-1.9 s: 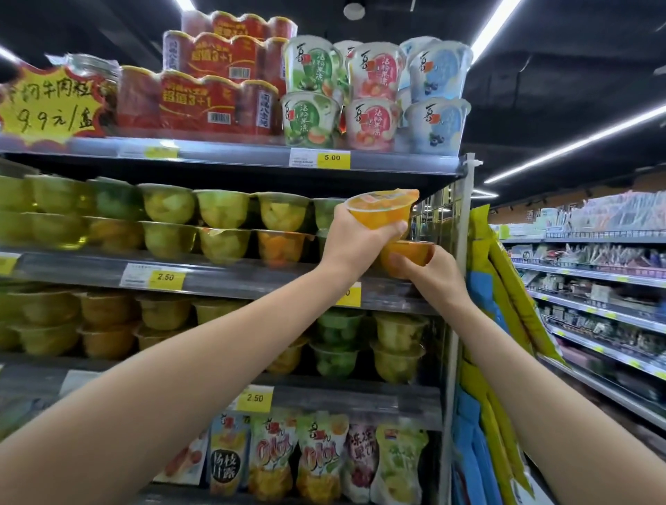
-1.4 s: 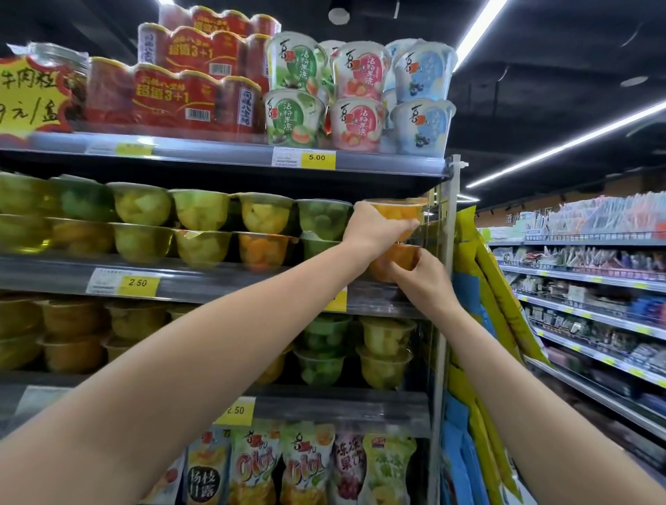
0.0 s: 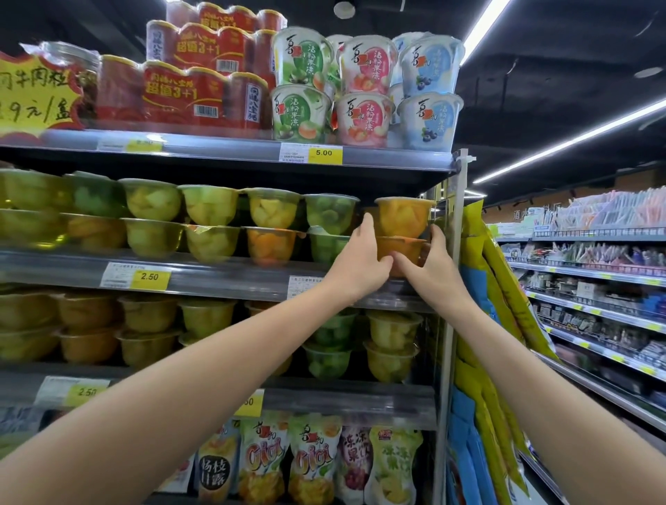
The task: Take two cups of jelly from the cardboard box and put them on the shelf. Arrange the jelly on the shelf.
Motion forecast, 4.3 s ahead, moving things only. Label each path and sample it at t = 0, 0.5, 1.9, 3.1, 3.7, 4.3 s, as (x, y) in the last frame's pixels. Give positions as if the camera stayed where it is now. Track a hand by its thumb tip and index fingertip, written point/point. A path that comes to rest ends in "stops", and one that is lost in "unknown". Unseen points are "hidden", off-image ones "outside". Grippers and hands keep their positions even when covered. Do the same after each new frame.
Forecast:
left hand: (393, 252)/(369, 207) (391, 253)/(379, 213) (324, 249)/(309, 203) (326, 249)/(321, 207) (263, 243)/(251, 194) (259, 245)/(259, 203)
right hand: (390, 251)/(425, 220) (394, 253)/(424, 211) (337, 244)/(363, 209) (342, 244)/(359, 212) (273, 247)/(291, 208) (278, 244)/(294, 206)

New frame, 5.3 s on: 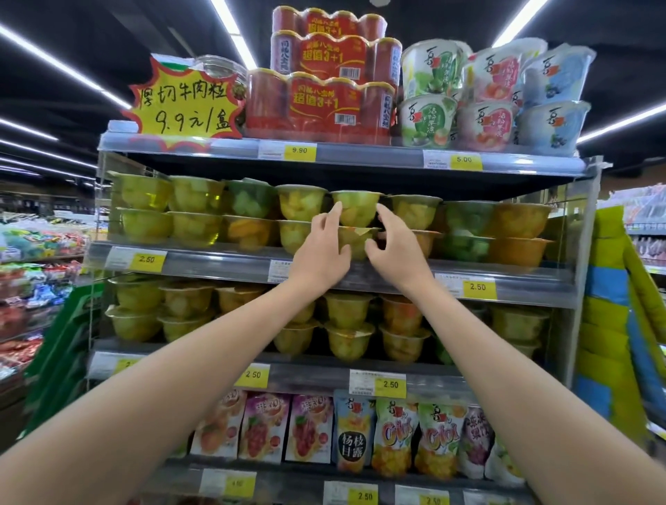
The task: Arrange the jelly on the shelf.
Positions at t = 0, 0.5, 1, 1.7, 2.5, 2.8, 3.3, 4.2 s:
left hand: (348, 242)/(338, 199) (342, 239)/(336, 195) (346, 241)/(343, 198) (297, 232)/(279, 189) (294, 227)/(284, 188) (278, 225)/(278, 191) (228, 227)/(216, 189) (238, 226)/(234, 189)
right hand: (366, 238)/(376, 203) (362, 239)/(377, 202) (366, 237)/(379, 204) (307, 232)/(322, 199) (314, 229)/(325, 201) (314, 228)/(322, 207) (255, 226)/(269, 194) (254, 224)/(273, 194)

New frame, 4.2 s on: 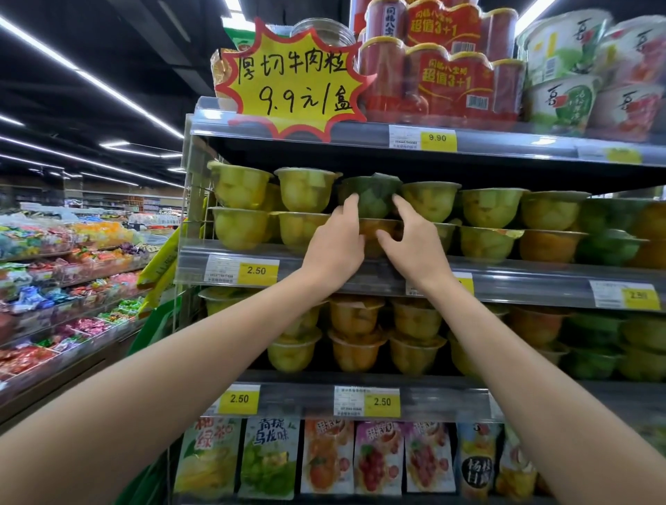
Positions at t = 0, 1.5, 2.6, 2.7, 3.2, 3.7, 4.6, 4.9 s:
left hand: (362, 228)/(354, 184) (303, 230)/(289, 186) (229, 227)/(219, 177) (228, 227)/(219, 177) (233, 225)/(226, 182) (235, 242)/(220, 204) (219, 349)/(203, 296) (214, 344)/(206, 296)
right hand: (378, 226)/(395, 190) (320, 226)/(332, 188) (250, 227)/(262, 184) (250, 225)/(261, 183) (254, 223)/(263, 186) (255, 235)/(261, 201) (226, 351)/(254, 304) (233, 347)/(252, 304)

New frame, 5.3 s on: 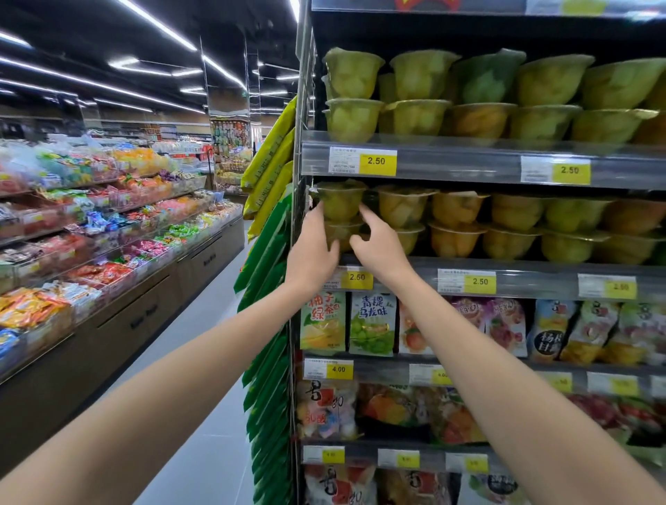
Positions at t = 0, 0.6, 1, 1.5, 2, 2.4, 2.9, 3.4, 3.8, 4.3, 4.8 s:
left hand: (337, 237)/(323, 198) (393, 247)/(369, 201) (390, 240)/(374, 198) (390, 238)/(375, 200) (416, 241)/(403, 211) (463, 239)/(430, 190) (462, 241)/(436, 196) (452, 236)/(431, 197) (470, 241)/(457, 206) (517, 241)/(490, 198) (507, 237)/(486, 197)
right hand: (355, 235)/(361, 201) (426, 241)/(432, 213) (417, 238)/(425, 208) (417, 233)/(420, 203) (449, 231)/(440, 214) (486, 238)/(492, 210) (478, 240)/(484, 205) (467, 236)/(470, 201) (505, 234)/(502, 211) (537, 244)/(537, 217) (519, 238)/(525, 208)

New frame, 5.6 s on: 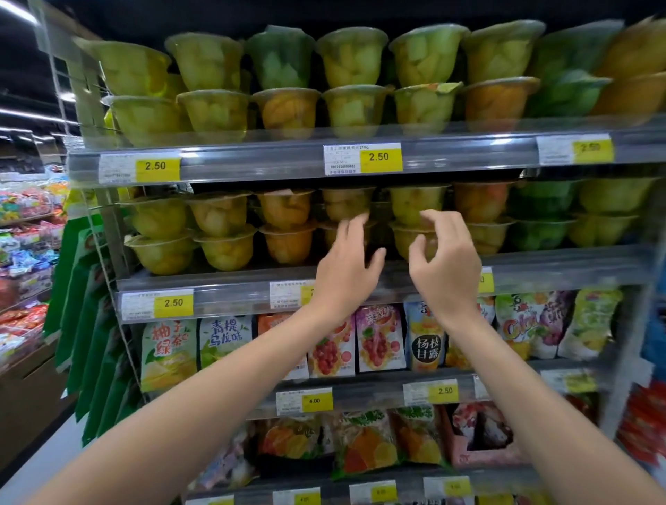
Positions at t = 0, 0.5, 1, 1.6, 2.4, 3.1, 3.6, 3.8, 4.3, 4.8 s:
left hand: (382, 246)/(367, 209) (414, 242)/(390, 195) (407, 241)/(390, 202) (403, 244)/(387, 206) (423, 245)/(410, 217) (485, 235)/(455, 191) (474, 232)/(451, 194) (469, 235)/(450, 193) (501, 247)/(497, 205) (552, 228)/(523, 181)
right hand: (420, 235)/(419, 215) (432, 244)/(444, 208) (425, 240)/(438, 204) (420, 242)/(430, 208) (509, 228)/(523, 199) (500, 230)/(508, 192) (490, 227)/(498, 190) (487, 227)/(495, 189) (558, 231)/(552, 222) (552, 226)/(554, 194)

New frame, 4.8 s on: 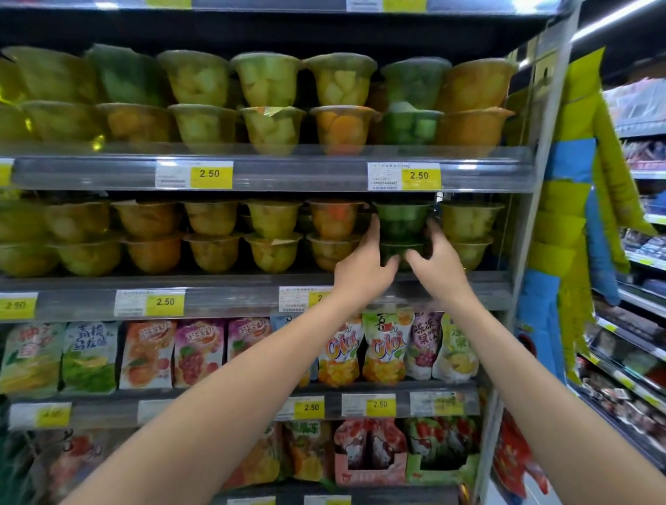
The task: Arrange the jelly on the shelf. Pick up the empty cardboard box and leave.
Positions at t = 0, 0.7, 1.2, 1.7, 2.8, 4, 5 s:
left hand: (401, 250)/(378, 203) (392, 252)/(376, 208) (387, 258)/(377, 221) (440, 268)/(432, 228) (456, 259)/(443, 210) (378, 344)/(372, 308) unknown
right hand: (405, 249)/(411, 217) (402, 246)/(411, 220) (410, 250)/(419, 223) (481, 254)/(497, 235) (463, 251)/(479, 216) (400, 346)/(400, 315) unknown

